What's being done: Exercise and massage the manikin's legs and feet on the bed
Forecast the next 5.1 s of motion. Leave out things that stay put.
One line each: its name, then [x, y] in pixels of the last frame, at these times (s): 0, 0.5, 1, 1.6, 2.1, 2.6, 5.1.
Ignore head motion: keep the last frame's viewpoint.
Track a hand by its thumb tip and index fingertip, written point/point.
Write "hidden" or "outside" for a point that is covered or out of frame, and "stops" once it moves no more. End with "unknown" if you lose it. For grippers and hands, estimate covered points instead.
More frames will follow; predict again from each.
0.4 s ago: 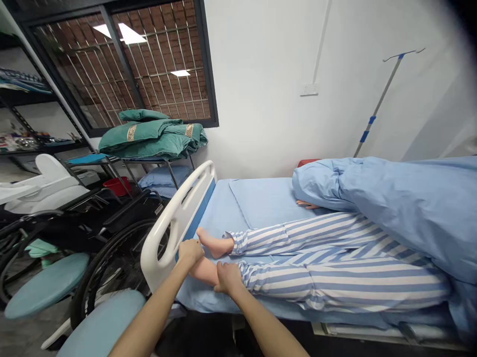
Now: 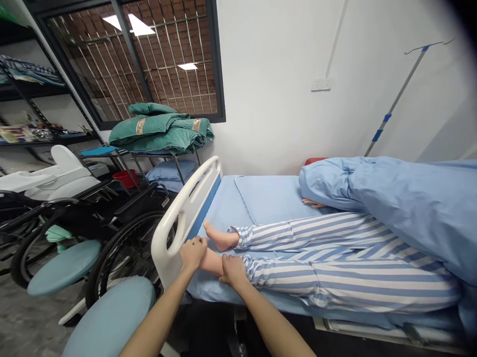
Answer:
left hand: [201, 241]/[198, 243] [202, 254]/[194, 251] [205, 245]/[201, 249] [210, 237]/[205, 238] [203, 244]/[201, 246] [203, 249]/[200, 251] [218, 237]/[215, 238]
right hand: [222, 280]/[225, 261] [222, 284]/[225, 263] [223, 283]/[225, 263] [223, 280]/[225, 261] [223, 282]/[225, 262] [221, 287]/[225, 269] [219, 249]/[224, 236]

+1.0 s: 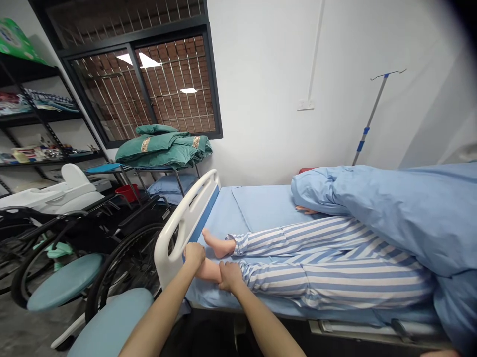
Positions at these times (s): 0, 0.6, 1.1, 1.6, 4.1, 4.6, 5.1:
manikin's bare foot: [218, 246] [218, 246] [218, 246] [218, 246] [212, 240] stops
left hand: [204, 250]/[200, 254] [209, 242]/[204, 244] [202, 249]/[201, 251] [202, 253]/[199, 255] [216, 243]/[213, 244] [201, 258]/[206, 256] [201, 258]/[205, 256]
right hand: [220, 287]/[222, 268] [221, 284]/[223, 266] [221, 286]/[223, 267] [219, 289]/[222, 273] [218, 256]/[222, 243] stops

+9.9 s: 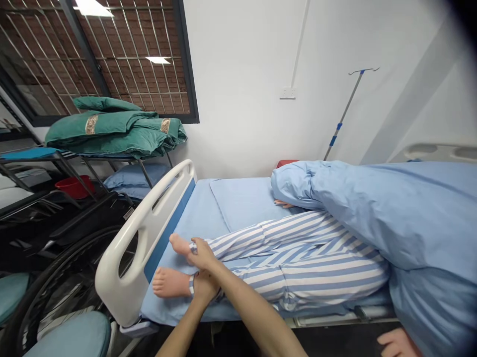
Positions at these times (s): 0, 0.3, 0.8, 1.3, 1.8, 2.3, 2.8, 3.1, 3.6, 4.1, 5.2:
left hand: [217, 273]/[217, 273] [214, 236]/[216, 238] [211, 232]/[213, 236] [229, 227]/[231, 231] [247, 221]/[249, 225] [276, 214]/[278, 218] [291, 216]/[293, 221] [292, 218]/[295, 223] [225, 237]/[227, 242] [206, 236]/[208, 238] [228, 228]/[229, 233]
right hand: [191, 254]/[193, 238] [222, 234]/[221, 231] [220, 228]/[217, 235] [237, 221]/[234, 228] [260, 214]/[259, 222] [285, 207]/[283, 216] unknown

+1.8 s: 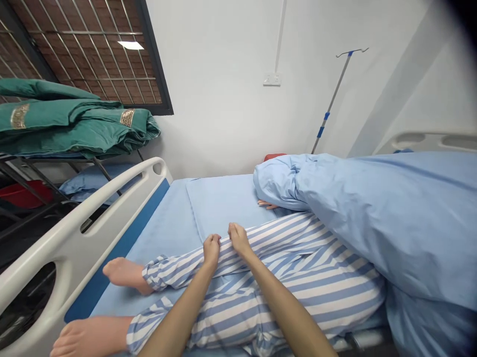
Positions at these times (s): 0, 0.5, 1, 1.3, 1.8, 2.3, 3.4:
left hand: [216, 235]/[219, 239] [252, 224]/[254, 229] [270, 225]/[272, 232] [271, 227]/[274, 234] [185, 259]/[186, 266] [162, 258]/[165, 260] [190, 247]/[192, 253]
right hand: [232, 225]/[230, 236] [263, 215]/[260, 225] unknown

